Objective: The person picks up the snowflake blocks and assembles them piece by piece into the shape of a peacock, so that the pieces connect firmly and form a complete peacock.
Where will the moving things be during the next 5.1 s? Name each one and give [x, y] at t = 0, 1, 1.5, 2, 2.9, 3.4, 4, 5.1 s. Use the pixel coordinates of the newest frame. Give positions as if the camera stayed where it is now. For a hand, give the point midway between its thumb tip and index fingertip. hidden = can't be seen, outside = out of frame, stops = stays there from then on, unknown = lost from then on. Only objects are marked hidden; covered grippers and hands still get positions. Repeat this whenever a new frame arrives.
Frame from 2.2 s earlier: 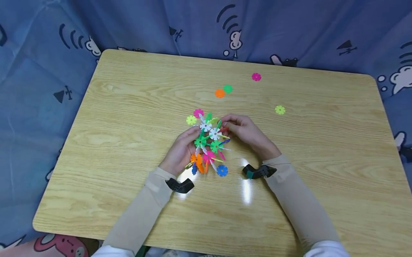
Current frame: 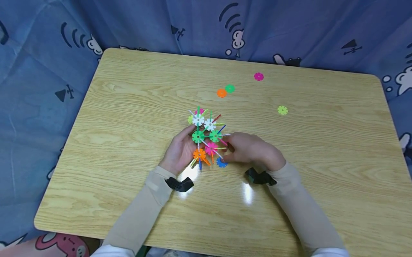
multicolored snowflake block assembly: [206, 138] [205, 137] [187, 126] [192, 119] [252, 121] [266, 128] [272, 125] [272, 125]
blue snowflake block: [221, 162] [225, 140] [227, 140] [225, 142] [221, 171] [220, 173] [221, 171] [222, 146]
left hand: [205, 125] [203, 123] [180, 113] [184, 105] [240, 106] [249, 117] [218, 111] [208, 120]
right hand: [232, 156] [234, 137] [235, 137] [234, 141] [233, 169] [232, 170] [232, 171] [229, 150]

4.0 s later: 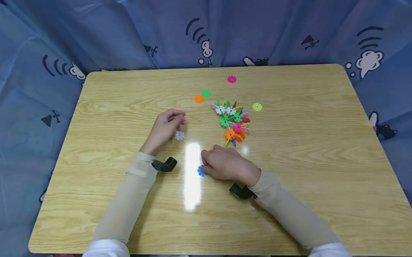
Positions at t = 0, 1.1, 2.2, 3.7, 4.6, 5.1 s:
blue snowflake block: [202, 171] [199, 146] [212, 122] [215, 126] [221, 130] [218, 135]
pink snowflake block: [183, 120] [179, 122] [205, 121] [210, 122] [216, 124] [217, 127]
yellow-green snowflake block: [257, 106] [257, 106] [257, 106] [256, 111] [248, 106] [227, 119]
left hand: [193, 115] [187, 125] [209, 123] [215, 120] [221, 126] [223, 127]
right hand: [212, 169] [205, 150] [219, 124] [264, 116] [255, 104] [235, 118]

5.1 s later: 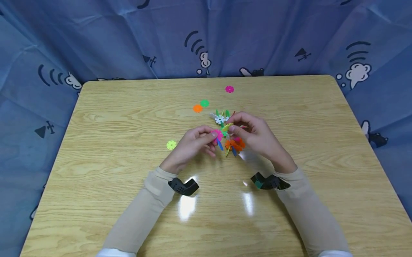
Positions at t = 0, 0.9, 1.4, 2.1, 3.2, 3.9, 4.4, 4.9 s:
blue snowflake block: [220, 143] [216, 138] [215, 138] [212, 143] [211, 138] [182, 116] [189, 121] [197, 130]
pink snowflake block: [217, 135] [211, 129] [209, 130] [207, 136] [204, 130] [173, 110] [181, 114] [191, 121]
yellow-green snowflake block: [227, 128] [223, 131] [218, 132] [215, 135] [213, 130] [181, 106] [190, 112] [200, 122]
white snowflake block: hidden hidden hidden hidden hidden [180, 148] [196, 134] [217, 117]
left hand: [224, 136] [219, 129] [218, 132] [217, 138] [211, 131] [181, 111] [187, 115] [200, 122]
right hand: [235, 127] [231, 131] [229, 133] [227, 136] [223, 130] [185, 147] [193, 151] [223, 115]

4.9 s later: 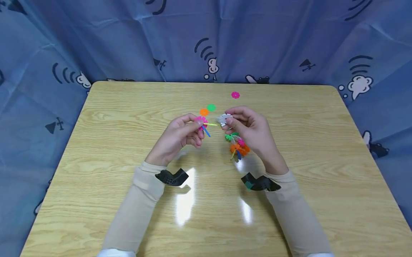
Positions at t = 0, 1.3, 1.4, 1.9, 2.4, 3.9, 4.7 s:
blue snowflake block: [207, 131] [209, 133] [209, 133] [204, 135] [179, 122] [204, 137] [210, 137]
pink snowflake block: [202, 123] [205, 124] [205, 124] [203, 126] [179, 113] [207, 127] [212, 127]
yellow-green snowflake block: [210, 124] [213, 125] [213, 126] [209, 129] [223, 120] [214, 125] [222, 129]
white snowflake block: [226, 120] [224, 125] [224, 125] hidden hidden hidden [235, 113]
left hand: [210, 125] [213, 126] [213, 126] [211, 124] [192, 113] [214, 126] [218, 129]
right hand: [233, 119] [227, 123] [225, 125] [219, 133] [225, 127] [220, 127] [237, 110]

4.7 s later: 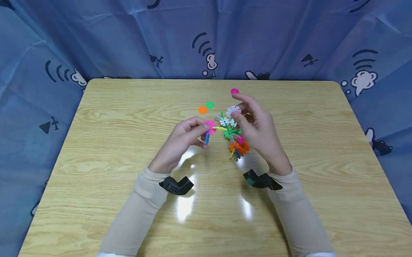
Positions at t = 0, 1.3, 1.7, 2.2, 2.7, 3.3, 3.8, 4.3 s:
blue snowflake block: [207, 138] [203, 142] [203, 142] [201, 145] [175, 123] [174, 121] [186, 122] [195, 122]
pink snowflake block: [210, 127] [213, 135] [213, 134] [212, 140] [183, 113] [179, 110] [185, 111] [191, 113]
yellow-green snowflake block: [220, 128] [221, 140] [220, 139] [217, 146] [190, 115] [187, 111] [194, 108] [199, 106]
white snowflake block: [234, 112] [219, 124] [219, 124] [217, 131] [185, 100] [179, 98] [182, 100] [185, 104]
yellow-green snowflake block: [174, 146] [174, 146] [174, 146] [174, 146] [174, 146] [174, 145] [186, 144] [205, 116]
left hand: [216, 129] [220, 134] [220, 134] [220, 137] [190, 110] [183, 109] [191, 111] [198, 115]
right hand: [236, 109] [227, 124] [227, 123] [225, 130] [209, 131] [183, 144] [199, 141] [219, 117]

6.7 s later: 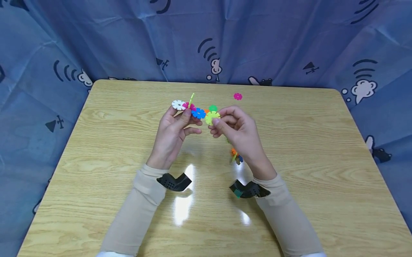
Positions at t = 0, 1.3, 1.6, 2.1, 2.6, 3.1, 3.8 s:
blue snowflake block: [198, 114] [203, 117] [206, 119] [206, 118] [202, 115] [193, 113] [188, 112]
pink snowflake block: [189, 107] [194, 111] [197, 113] [198, 112] [192, 110] [185, 109] [179, 106]
yellow-green snowflake block: [191, 100] [198, 104] [201, 107] [201, 105] [196, 101] [190, 100] [183, 97]
white snowflake block: [179, 105] [184, 107] [187, 110] [187, 110] [182, 107] [176, 104] [170, 102]
yellow-green snowflake block: [212, 118] [214, 120] [217, 120] [216, 118] [211, 118] [200, 120] [192, 118]
left hand: [198, 108] [205, 114] [208, 116] [208, 116] [202, 115] [196, 112] [190, 110]
right hand: [223, 119] [220, 124] [222, 123] [221, 122] [233, 108] [227, 101] [221, 110]

